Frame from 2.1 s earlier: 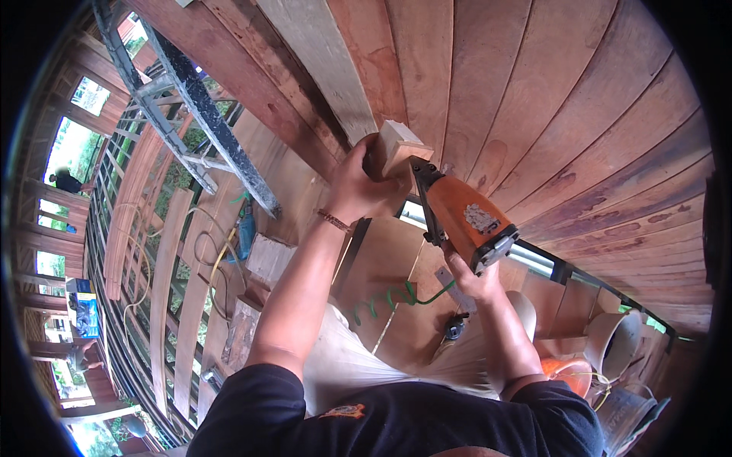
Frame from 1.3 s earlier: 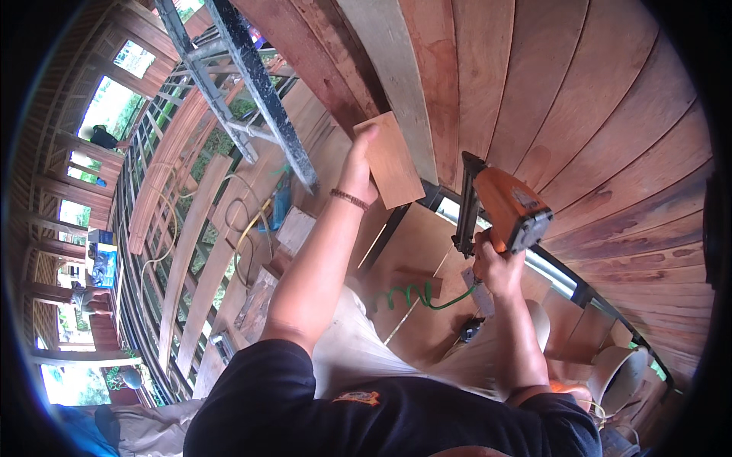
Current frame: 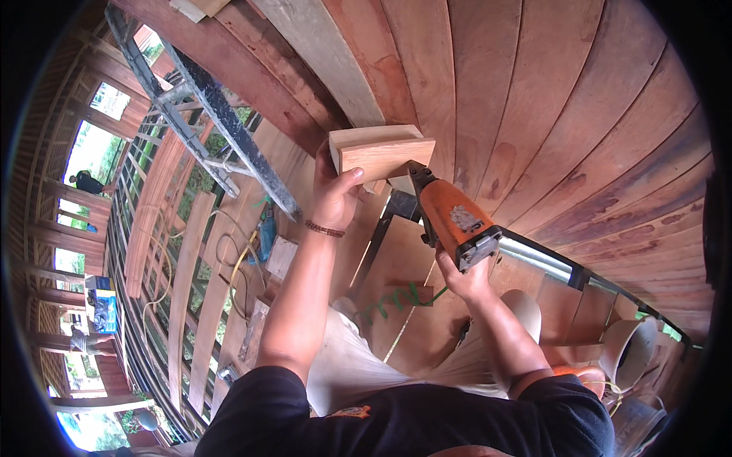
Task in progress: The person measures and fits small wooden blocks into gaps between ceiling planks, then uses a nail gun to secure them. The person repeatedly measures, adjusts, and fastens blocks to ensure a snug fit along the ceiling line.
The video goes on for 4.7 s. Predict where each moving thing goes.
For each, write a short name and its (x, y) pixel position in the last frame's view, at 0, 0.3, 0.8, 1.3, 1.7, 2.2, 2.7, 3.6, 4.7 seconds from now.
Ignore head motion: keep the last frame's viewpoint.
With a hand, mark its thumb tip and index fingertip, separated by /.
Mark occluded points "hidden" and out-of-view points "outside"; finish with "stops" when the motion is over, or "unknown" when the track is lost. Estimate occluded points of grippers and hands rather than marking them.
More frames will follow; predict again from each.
light wooden block with thin board attached: (382, 153) (381, 152) (323, 165) (342, 167) (378, 165) (353, 177) (383, 176) (368, 227) (399, 255)
orange pneumatic nail gun: (453, 219) (453, 220) (445, 222) (419, 273) (414, 292) (391, 289) (391, 289) (401, 276) (402, 251)
left hand: (360, 173)/(342, 132) (359, 171)/(340, 131) (279, 163)/(305, 139) (301, 148)/(351, 134) (342, 139)/(366, 126) (331, 151)/(356, 145) (376, 157)/(376, 150) (358, 241)/(352, 227) (392, 265)/(389, 253)
right hand: (439, 251)/(441, 236) (439, 251)/(440, 237) (437, 256)/(437, 242) (420, 300)/(422, 272) (412, 318)/(404, 294) (394, 204)/(380, 216) (392, 204)/(404, 191) (398, 301)/(410, 289) (407, 270)/(415, 268)

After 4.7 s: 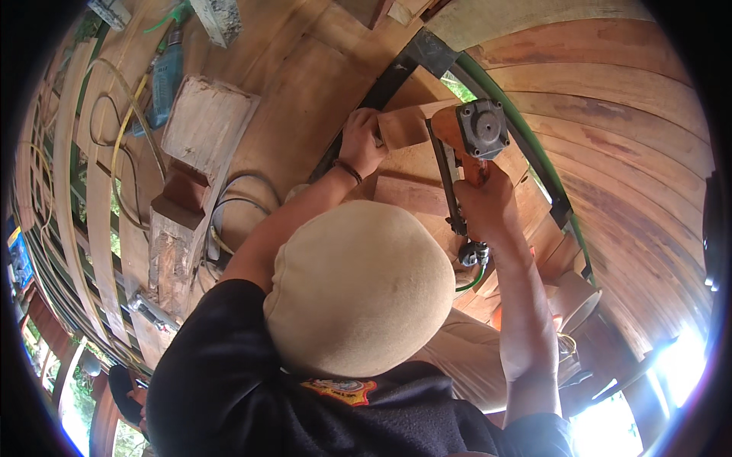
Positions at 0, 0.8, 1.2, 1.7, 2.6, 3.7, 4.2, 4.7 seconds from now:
light wooden block with thin board attached: (403, 127) (407, 129) (414, 124) (403, 102) (442, 45) (427, 38) (427, 35) (433, 40)
orange pneumatic nail gun: (465, 149) (475, 145) (493, 143) (487, 176) (463, 168) (457, 165) (461, 175) (461, 175)
steel try square with orange handle: (502, 245) (502, 245) (502, 245) (502, 245) (502, 245) (502, 245) (502, 245) (497, 228)
left hand: (386, 139)/(386, 120) (382, 145)/(385, 124) (385, 138)/(385, 119) (387, 100)/(382, 94) (419, 27)/(414, 33) (427, 22)/(413, 25) (425, 11)/(422, 25) (431, 22)/(419, 28)
right hand: (463, 183)/(466, 177) (465, 183)/(466, 169) (482, 176)/(480, 161) (474, 205)/(492, 185) (427, 180)/(471, 170) (421, 182)/(467, 170) (453, 184)/(469, 180) (502, 257)/(509, 245)

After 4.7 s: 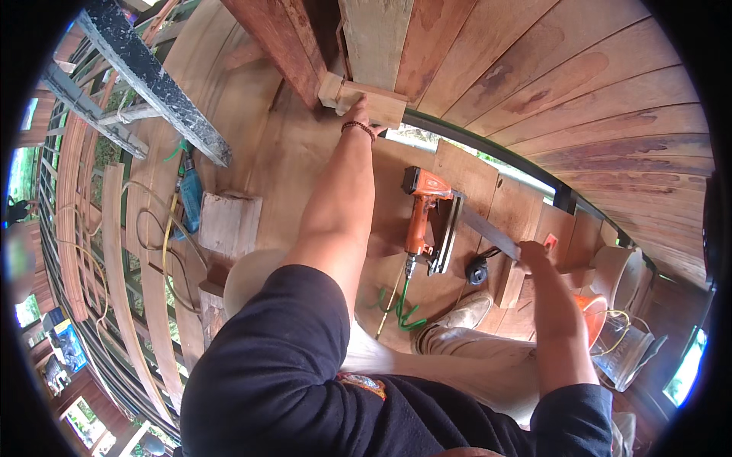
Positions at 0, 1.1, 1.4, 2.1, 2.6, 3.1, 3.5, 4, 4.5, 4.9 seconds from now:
steel try square with orange handle: (499, 239) (389, 101) (385, 101) (397, 106) (401, 101) (399, 102) (401, 120) (400, 128) (395, 120) (396, 112)
left hand: (362, 92)/(361, 100) (331, 98)/(357, 103) (342, 90)/(360, 99) (343, 91)/(360, 100) (345, 89)/(359, 98) (338, 89)/(360, 98) (320, 96)/(352, 100) (311, 106)/(353, 96) (317, 108)/(356, 102) (323, 102)/(357, 96)
right hand: (517, 264)/(521, 250) (434, 129)/(428, 123) (429, 119)/(430, 116) (436, 137)/(436, 134) (439, 130)/(436, 127) (442, 131)/(440, 127) (444, 150)/(439, 140) (444, 152)/(449, 142) (444, 137)/(442, 129) (444, 133)/(444, 123)

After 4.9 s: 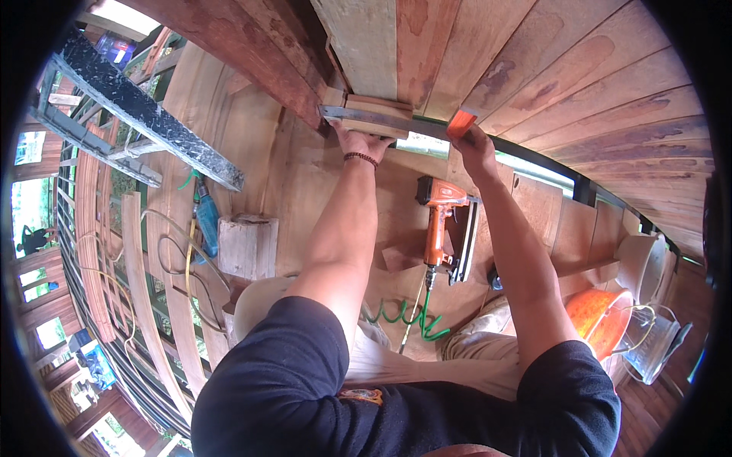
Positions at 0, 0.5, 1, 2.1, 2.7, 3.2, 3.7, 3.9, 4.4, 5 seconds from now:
left hand: (327, 118)/(362, 108) (339, 115)/(362, 111) (337, 117)/(360, 112) (351, 115)/(365, 106) stops

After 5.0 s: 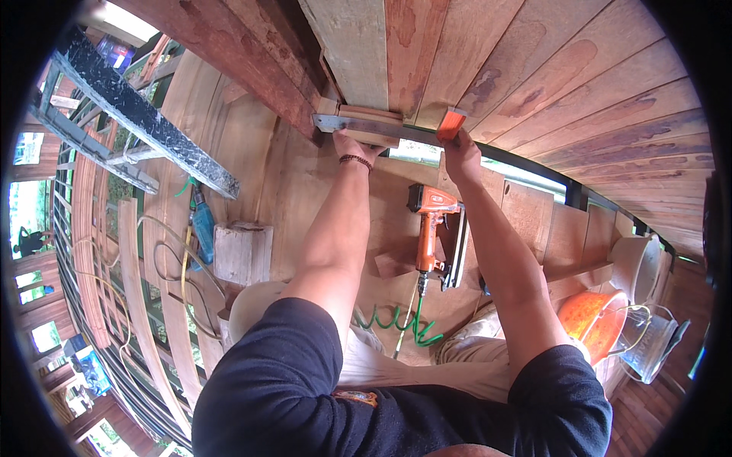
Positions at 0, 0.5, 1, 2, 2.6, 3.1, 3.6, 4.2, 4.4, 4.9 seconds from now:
steel try square with orange handle: (393, 130) (394, 130) (393, 130) (394, 130) (394, 128) (399, 128) (411, 117) (399, 112) stops
left hand: (344, 124)/(358, 114) (342, 125)/(358, 115) (343, 124)/(359, 114) (342, 123)/(359, 115) (341, 126)/(356, 118) (341, 124)/(357, 116) (350, 117)/(361, 117) (354, 117)/(360, 120) stops
right hand: (447, 138)/(447, 131) (447, 137)/(447, 130) (445, 136)/(448, 131) (445, 139)/(449, 132) (445, 132)/(444, 128) (456, 133)/(454, 125) (462, 130)/(462, 122) (448, 125)/(450, 117) stops

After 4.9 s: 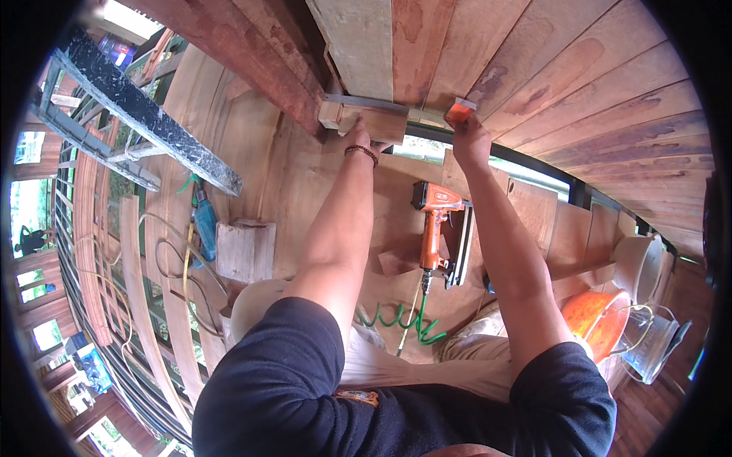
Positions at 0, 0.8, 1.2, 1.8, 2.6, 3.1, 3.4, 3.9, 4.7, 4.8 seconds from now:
steel try square with orange handle: (406, 109) (406, 108) (405, 108) (406, 110) (416, 133) (434, 149) (428, 153) (415, 135) (403, 115) (403, 113)
left hand: (359, 114)/(366, 117) (359, 114)/(367, 115) (358, 114)/(367, 116) (358, 113)/(366, 115) (351, 119)/(363, 117) (337, 118)/(358, 119) (323, 127)/(350, 120) (324, 127)/(355, 121) (349, 116)/(360, 115) (364, 113)/(364, 116)
right hand: (456, 119)/(460, 114) (457, 118)/(463, 121) (455, 118)/(461, 119) (457, 119)/(463, 121) (477, 138)/(471, 138) (499, 153)/(493, 152) (486, 156)/(482, 156) (473, 147)/(468, 146) (456, 120)/(459, 119) (457, 119)/(461, 122)

